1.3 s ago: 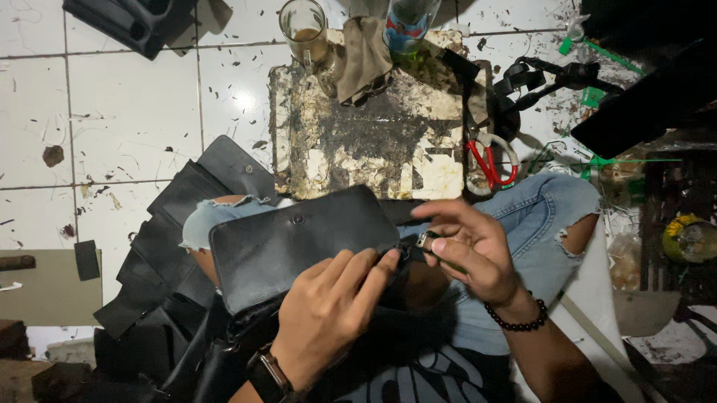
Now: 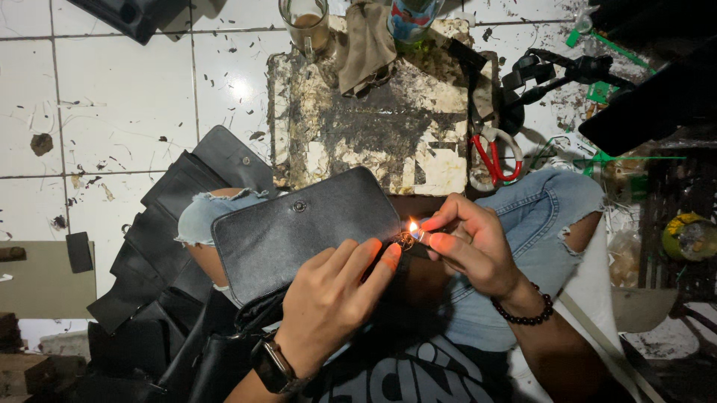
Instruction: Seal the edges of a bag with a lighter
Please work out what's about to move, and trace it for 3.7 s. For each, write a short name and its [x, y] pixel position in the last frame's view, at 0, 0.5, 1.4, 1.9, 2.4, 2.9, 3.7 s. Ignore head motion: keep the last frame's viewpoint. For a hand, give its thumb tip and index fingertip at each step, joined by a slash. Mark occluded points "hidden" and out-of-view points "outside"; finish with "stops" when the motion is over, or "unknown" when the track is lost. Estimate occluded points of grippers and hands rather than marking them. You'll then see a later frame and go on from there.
black leather bag with flap: [308, 249] [308, 248] [308, 251] [306, 253] [316, 250] [328, 248] [392, 247]
green lighter: [428, 241] [428, 241] [447, 254] [450, 253] [454, 251] [446, 263] hidden
left hand: [382, 266]/[394, 252] [383, 265]/[395, 252] [388, 262]/[390, 256] [377, 265]/[383, 255] [370, 262]/[363, 263] [371, 276]/[365, 273] [342, 266]/[336, 251]
right hand: [432, 237]/[430, 232] [432, 237]/[431, 232] [425, 261]/[412, 241] [431, 260]/[414, 233] [436, 258]/[424, 232] [408, 277]/[416, 254] [456, 244]/[462, 216]

